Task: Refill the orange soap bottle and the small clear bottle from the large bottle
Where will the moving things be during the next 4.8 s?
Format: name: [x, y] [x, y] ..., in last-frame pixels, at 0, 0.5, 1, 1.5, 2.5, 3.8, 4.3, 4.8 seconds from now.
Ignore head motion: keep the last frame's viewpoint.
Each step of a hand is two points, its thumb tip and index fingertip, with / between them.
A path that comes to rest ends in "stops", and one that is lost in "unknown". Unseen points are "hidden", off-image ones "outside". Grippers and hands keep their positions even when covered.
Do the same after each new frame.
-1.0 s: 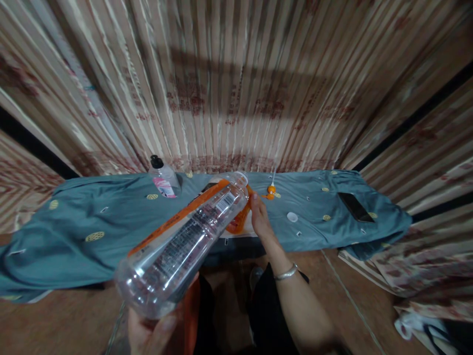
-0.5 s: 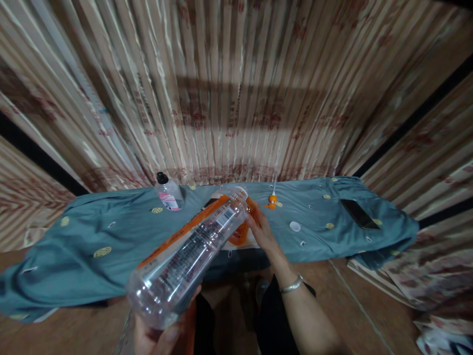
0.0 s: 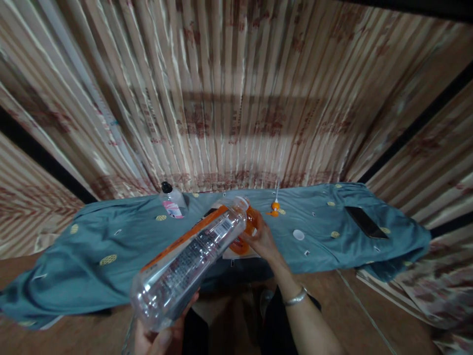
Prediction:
large clear bottle with orange label: [190, 263] [190, 258] [195, 255] [199, 250] [207, 237] [178, 229] [190, 228] [176, 230]
orange soap bottle: [246, 235] [245, 231] [244, 232] [244, 229] [241, 227] stops
left hand: [168, 318]/[158, 280] [165, 311]/[155, 274] [166, 301]/[167, 274] [170, 279]/[183, 266] [189, 264]/[196, 253] [184, 247]/[184, 243] [182, 239]/[178, 235] [186, 269]/[160, 255]

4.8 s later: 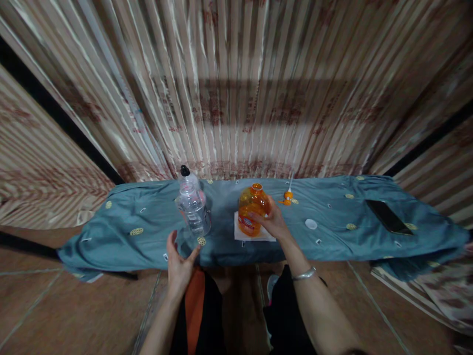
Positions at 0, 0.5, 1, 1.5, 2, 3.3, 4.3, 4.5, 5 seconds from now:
orange pump head with tube: [288, 196] [288, 196] [288, 196] [288, 187] [300, 195] [265, 162] [258, 179] stops
left hand: [201, 243]/[179, 230] [244, 213]/[234, 201] [253, 222]/[242, 206] [255, 221]/[243, 204] stops
right hand: [248, 212]/[255, 198] [249, 213]/[250, 196] [282, 191]/[279, 184] [284, 199]/[279, 199] [301, 194]/[288, 182] [253, 173]/[259, 173] [249, 191]/[250, 182] [253, 192]/[249, 187] [252, 193]/[247, 185]

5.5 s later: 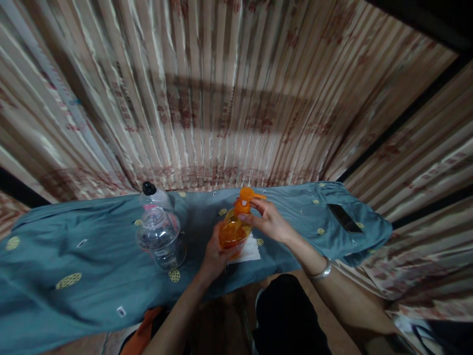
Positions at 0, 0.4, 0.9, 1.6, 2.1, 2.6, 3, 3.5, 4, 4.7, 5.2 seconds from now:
right hand: [234, 218]/[233, 210] [241, 218]/[231, 209] [231, 217]/[231, 209] [238, 219]/[229, 208] [232, 214]/[240, 203] [235, 218]/[230, 208] [235, 214]/[236, 203] [244, 214]/[232, 201] [242, 217]/[234, 204] [234, 215]/[240, 203] [240, 214]/[237, 202]

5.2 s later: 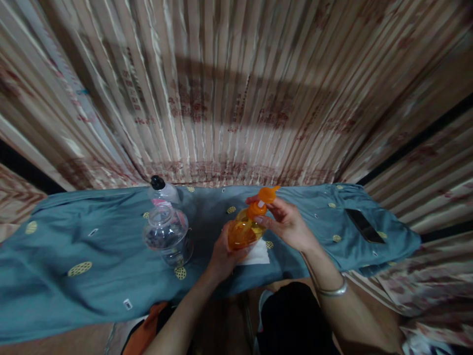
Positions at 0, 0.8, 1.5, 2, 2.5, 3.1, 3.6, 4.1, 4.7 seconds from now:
right hand: [254, 218]/[250, 203] [254, 217]/[247, 204] [249, 219]/[247, 206] [244, 218]/[253, 205] [253, 216]/[254, 204] [249, 217]/[256, 197] stops

